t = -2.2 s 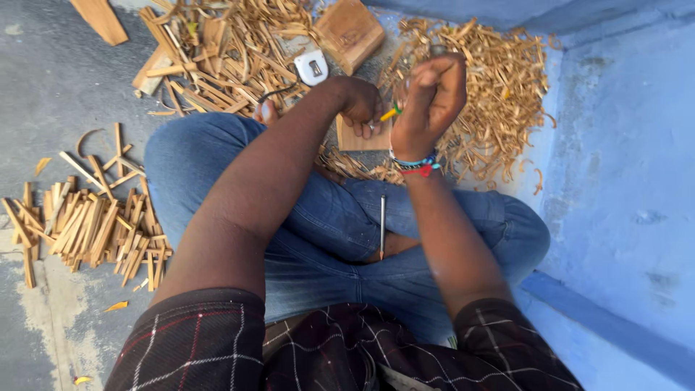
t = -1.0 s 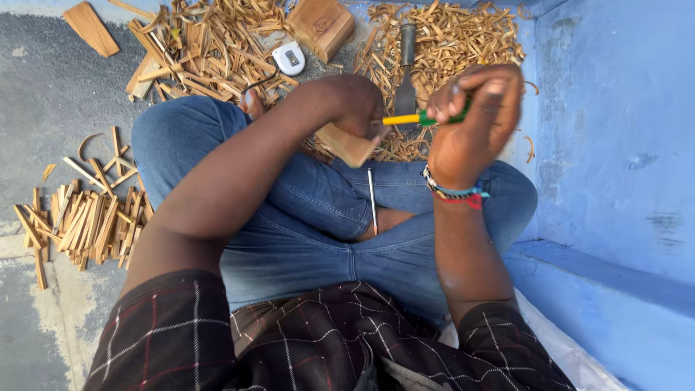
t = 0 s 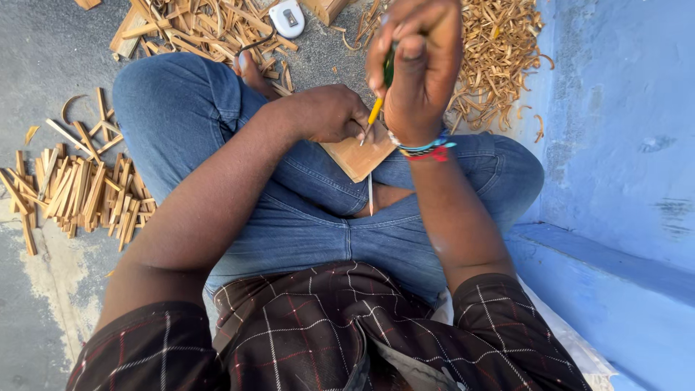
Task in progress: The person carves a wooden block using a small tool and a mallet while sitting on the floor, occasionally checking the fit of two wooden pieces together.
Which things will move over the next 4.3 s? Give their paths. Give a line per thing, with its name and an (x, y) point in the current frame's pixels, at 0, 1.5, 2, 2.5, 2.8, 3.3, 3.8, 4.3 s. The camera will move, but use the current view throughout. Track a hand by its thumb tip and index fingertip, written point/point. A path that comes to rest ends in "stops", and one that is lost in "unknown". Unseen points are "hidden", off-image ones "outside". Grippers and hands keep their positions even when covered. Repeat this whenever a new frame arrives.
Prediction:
green and yellow screwdriver: (380, 100) (355, 98) (374, 96) (364, 105) hidden hidden hidden (369, 93)
flat square wooden piece with screw: (358, 149) (360, 151) (359, 149) (338, 128) (338, 128) (343, 136) (347, 142) (351, 147)
left hand: (362, 140)/(368, 134) (360, 150)/(372, 142) (361, 143)/(372, 138) (372, 27)/outside (416, 59)/(425, 42) (413, 76)/(428, 55) (430, 102)/(425, 65) (402, 126)/(396, 125)
right hand: (415, 38)/(403, 31) (374, 33)/(358, 62) (420, 52)/(395, 56) (415, 40)/(393, 73) (416, 60)/(400, 85) (415, 65)/(399, 91) (425, 60)/(407, 94) (407, 34)/(380, 67)

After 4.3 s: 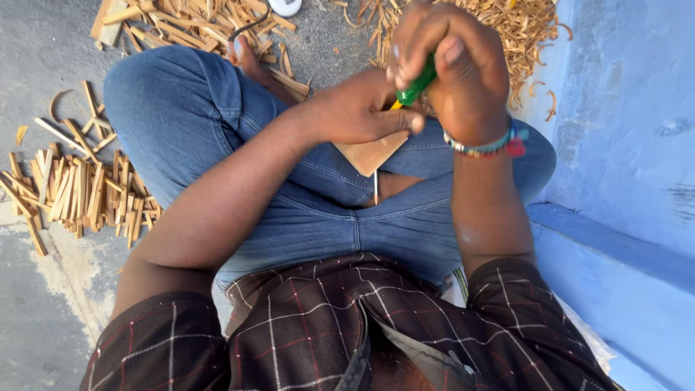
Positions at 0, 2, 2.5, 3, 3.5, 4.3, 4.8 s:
green and yellow screwdriver: (404, 100) (433, 59) (451, 36) (448, 62) (419, 48) (402, 55) (396, 62)
flat square wooden piece with screw: (369, 147) (366, 140) (352, 89) (341, 72) (351, 77) (359, 81) (353, 87)
left hand: (423, 126)/(415, 123) (379, 143)/(373, 86) (363, 92)/(356, 52) (332, 32)/(345, 23) (349, 56)/(371, 53) (365, 68)/(369, 63) (361, 77)/(369, 69)
right hand: (451, 44)/(413, 72) (486, 17)/(481, 28) (527, 17)/(518, 11) (525, 11)/(516, 10) outside/(453, 6) outside/(420, 5) outside/(421, 21)

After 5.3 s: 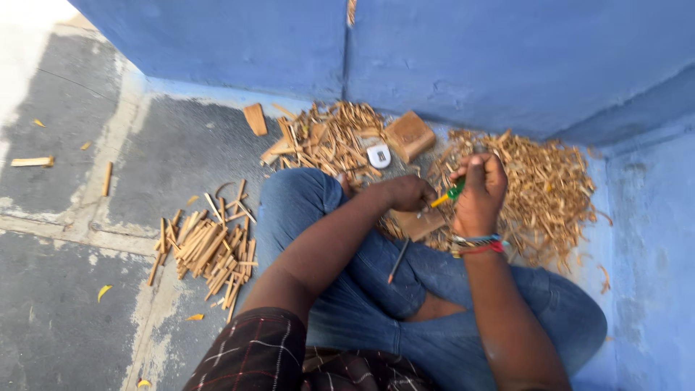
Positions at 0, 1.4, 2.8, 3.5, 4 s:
left hand: (425, 210)/(431, 206) (454, 145)/(467, 163) (467, 210)/(473, 197) (463, 217)/(471, 202) (442, 208)/(442, 195)
right hand: (477, 155)/(466, 164) (457, 173)/(446, 176) (429, 174)/(443, 167) (418, 195)/(429, 186) (402, 178)/(412, 168)

